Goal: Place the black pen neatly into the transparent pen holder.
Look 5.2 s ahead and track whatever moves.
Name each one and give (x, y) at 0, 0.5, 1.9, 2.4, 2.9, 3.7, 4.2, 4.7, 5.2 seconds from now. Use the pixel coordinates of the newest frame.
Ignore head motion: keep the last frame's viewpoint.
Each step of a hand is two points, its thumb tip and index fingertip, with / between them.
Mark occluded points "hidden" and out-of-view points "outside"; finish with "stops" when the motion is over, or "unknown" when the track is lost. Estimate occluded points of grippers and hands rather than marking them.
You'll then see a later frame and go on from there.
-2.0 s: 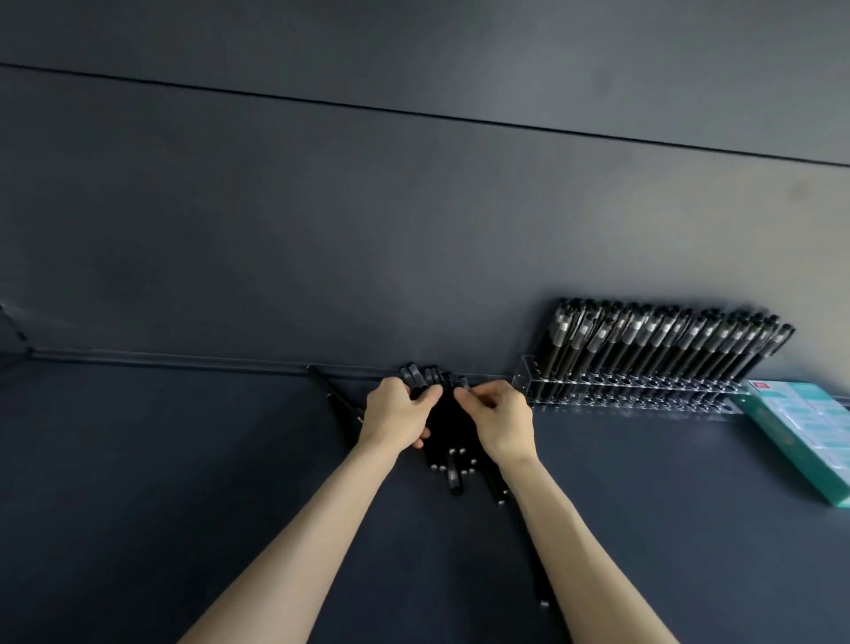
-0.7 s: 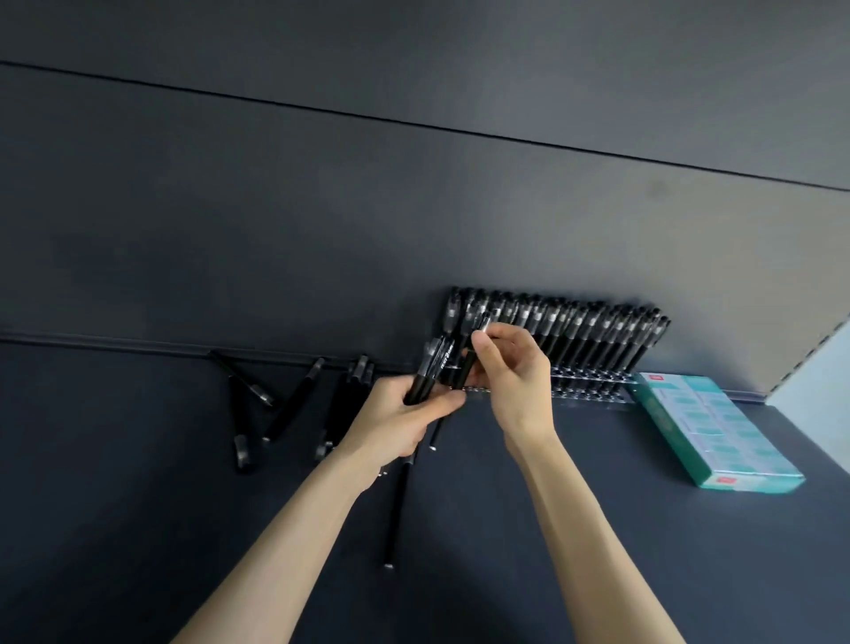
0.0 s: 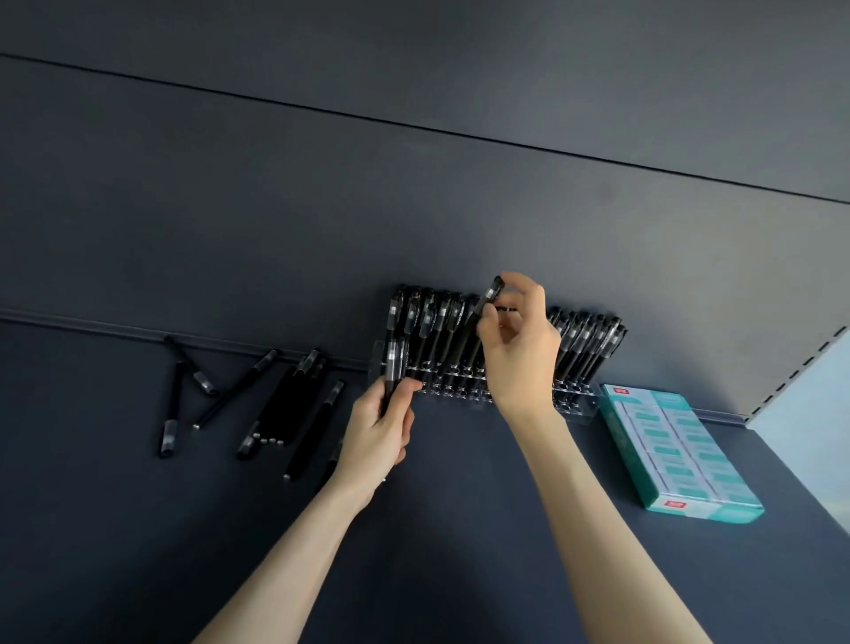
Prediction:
black gel pen: (471, 325) (446, 332) hidden hidden hidden hidden hidden hidden hidden
black gel pen: (398, 385) (395, 381) (447, 377) (470, 321) (451, 342) hidden hidden hidden hidden
black gel pen: (389, 394) (387, 391) (416, 409) (403, 392) (401, 390) (447, 398) (489, 330) (467, 342) (461, 352)
left hand: (410, 377)/(421, 388) (404, 376)/(419, 387) (440, 399)/(455, 406) (413, 381)/(425, 399) (409, 379)/(426, 390) (442, 406)/(456, 400) (413, 363)/(365, 332) (409, 364)/(380, 343) (387, 370)/(363, 351)
right hand: (489, 304)/(496, 275) (456, 315)/(461, 287) (460, 357)/(462, 320) (483, 295)/(497, 269) (454, 320)/(462, 301) (463, 368)/(474, 341) (499, 302)/(516, 278) (470, 326)/(477, 298) (466, 346)/(473, 322)

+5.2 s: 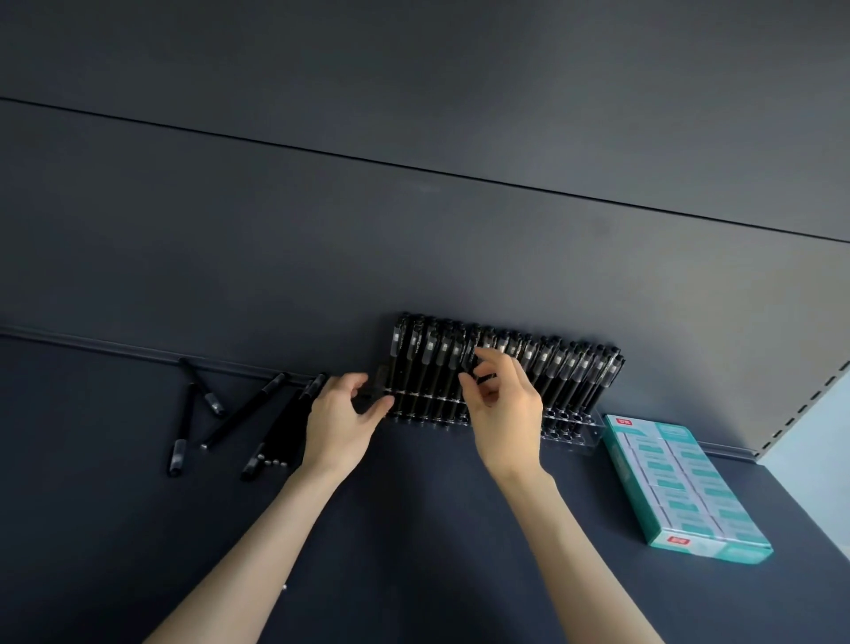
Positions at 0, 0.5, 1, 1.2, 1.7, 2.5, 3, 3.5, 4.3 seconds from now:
black gel pen: (317, 452) (317, 452) (318, 448) (313, 446) (324, 411) (533, 434) (512, 359) (489, 373) hidden
black gel pen: hidden hidden (278, 414) (276, 414) (281, 381) (462, 404) (440, 399) (437, 395) (489, 415)
black gel pen: hidden hidden (270, 413) (268, 413) (278, 379) (456, 410) (434, 400) (432, 398) (452, 409)
left hand: (389, 394)/(367, 375) (303, 427)/(270, 406) (273, 420)/(257, 425) (271, 406)/(264, 415) (290, 377)/(298, 402) (463, 421)/(473, 440) (441, 421)/(458, 435) (439, 416)/(455, 429) (456, 426)/(466, 437)
right hand: (466, 373)/(473, 350) (327, 426)/(340, 414) (312, 415)/(333, 411) (311, 413)/(326, 410) (328, 379)/(334, 369) (519, 400)/(513, 395) (515, 347)/(534, 310) (495, 351)/(500, 319) (515, 391)/(530, 381)

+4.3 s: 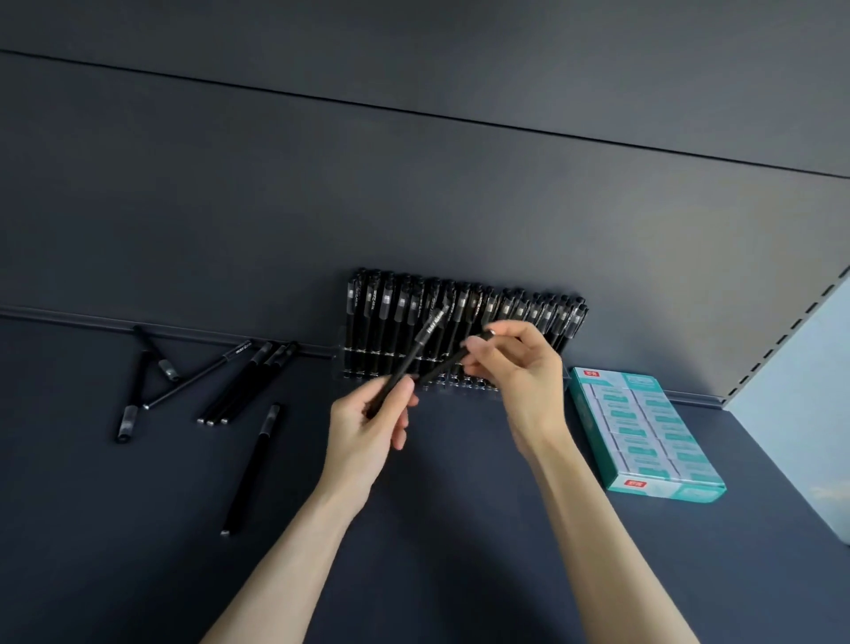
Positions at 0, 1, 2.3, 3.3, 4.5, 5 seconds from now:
black gel pen: (442, 368) (468, 367) (465, 322) hidden hidden hidden
black gel pen: (405, 364) (396, 365) (395, 358) (441, 375) (474, 325) (473, 337)
left hand: (409, 380)/(420, 391) (411, 380)/(420, 395) (388, 373)/(409, 385) (436, 397)/(448, 397) (387, 351)/(339, 326) (386, 352)/(335, 327)
right hand: (469, 342)/(484, 331) (466, 366)/(467, 379) (467, 299)/(483, 271) (450, 347)/(464, 318) (477, 300)/(488, 274) (476, 319)/(479, 291)

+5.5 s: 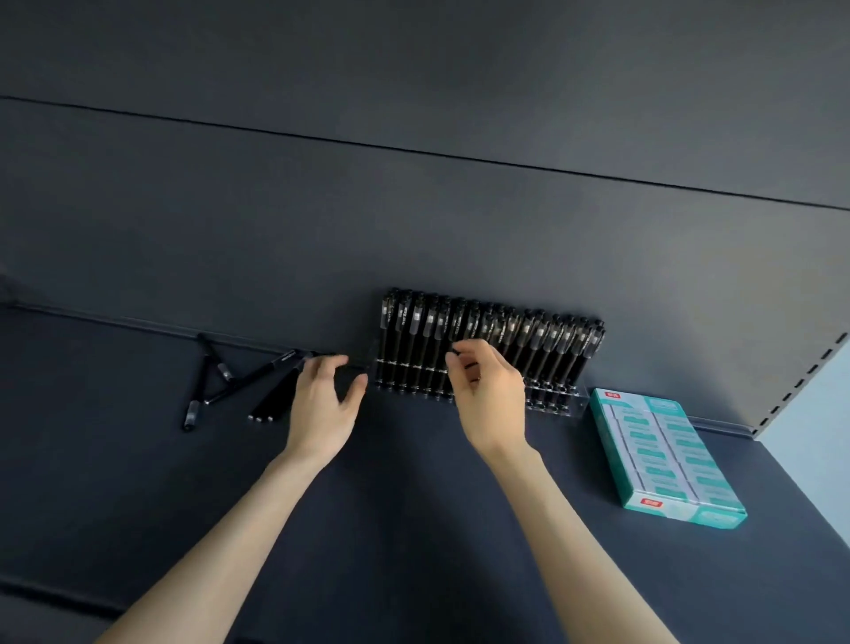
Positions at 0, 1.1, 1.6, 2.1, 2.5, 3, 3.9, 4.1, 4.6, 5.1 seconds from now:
black gel pen: (301, 390) (301, 390) (299, 406) (282, 373) (372, 378) (530, 373) (512, 349) (509, 356) hidden hidden
black gel pen: (215, 359) hidden hidden (213, 343) (325, 373) (465, 373) (464, 370) (465, 377) (503, 400) (493, 404)
black gel pen: (197, 394) hidden hidden (164, 379) (262, 416) (444, 450) (453, 410) (455, 410) (466, 410) (435, 405)
left hand: (361, 374)/(345, 356) (232, 378)/(237, 360) (241, 372)/(230, 362) (218, 345)/(217, 353) (344, 385)/(338, 410) (472, 390)/(475, 411) (465, 387)/(455, 394) (469, 389)/(453, 393) (497, 415)/(498, 411) (472, 394)/(471, 394)
right hand: (453, 353)/(451, 348) (273, 365)/(317, 358) (275, 362)/(294, 370) (280, 326)/(279, 338) (392, 340)/(384, 340) (544, 352)/(568, 319) (515, 333)/(527, 307) (513, 338)/(520, 315) (522, 366)/(527, 361) (494, 423)/(496, 414)

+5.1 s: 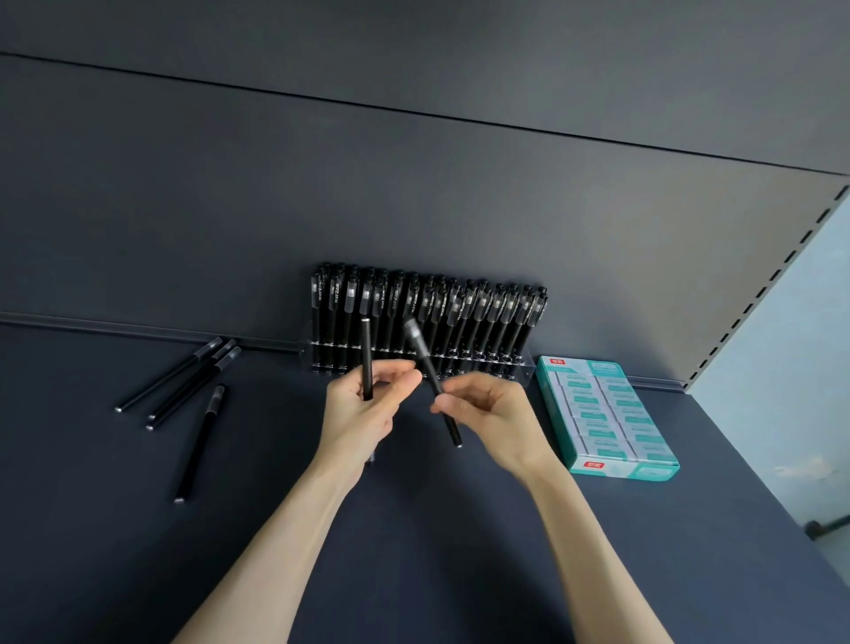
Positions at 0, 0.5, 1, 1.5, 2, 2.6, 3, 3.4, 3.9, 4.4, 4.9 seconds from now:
black gel pen: (433, 381) (470, 348) (488, 308) (465, 326) (465, 333) hidden hidden hidden hidden hidden hidden
black gel pen: (368, 388) (395, 400) (399, 379) (404, 372) (415, 373) (409, 371) (431, 401) (502, 322) (487, 313) (481, 335) hidden
left hand: (412, 372)/(411, 372) (436, 398)/(432, 415) (406, 366)/(413, 394) (407, 368)/(426, 375) (415, 379)/(429, 373) (405, 371)/(404, 359) (438, 395)/(444, 389) (368, 342)/(291, 315) (368, 342)/(301, 323) (369, 343)/(304, 323) (261, 374)/(250, 363)
right hand: (436, 401)/(437, 392) (470, 335)/(487, 310) (494, 292)/(518, 262) (473, 306)/(481, 279) (471, 312)/(477, 288) (449, 379)/(450, 378) (432, 366)/(433, 347) (510, 294)/(527, 268) (493, 288)/(508, 264) (483, 311)/(488, 293) (379, 360)/(375, 360)

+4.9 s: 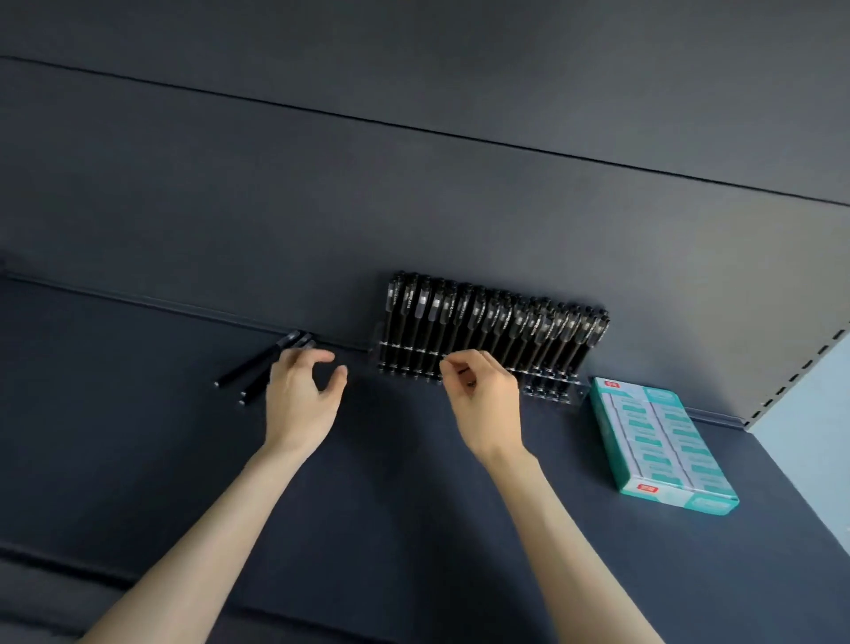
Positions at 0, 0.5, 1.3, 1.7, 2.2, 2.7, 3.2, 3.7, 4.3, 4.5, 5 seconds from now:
black gel pen: (285, 420) (285, 420) (300, 399) (346, 386) (569, 422) (604, 366) (587, 333) (560, 354) hidden hidden hidden
bunch of black gel pens: (262, 368) (262, 368) (269, 355) (318, 360) (513, 416) (508, 391) (499, 387) (507, 387) (522, 403) (522, 404) (506, 396)
black gel pen: (280, 371) (280, 371) (280, 357) (331, 360) (525, 416) (517, 389) (507, 385) (516, 385) (553, 395) (556, 395) (601, 338)
left hand: (341, 366)/(330, 355) (270, 366)/(257, 343) (265, 360)/(254, 366) (330, 362)/(327, 383) (542, 435)/(525, 454) (519, 394)/(526, 413) (509, 391)/(516, 413) (515, 394)/(524, 413) (540, 407)/(547, 422) (541, 414)/(543, 424) (521, 396)/(531, 408)
right hand: (447, 363)/(443, 363) (285, 377)/(317, 371) (308, 361)/(319, 365) (376, 344)/(384, 342) (577, 377)/(601, 377) (604, 339)/(614, 301) (587, 319)/(597, 289) (563, 337)/(565, 314) (566, 378)/(579, 355) (570, 371)/(585, 346) (616, 320)/(635, 293)

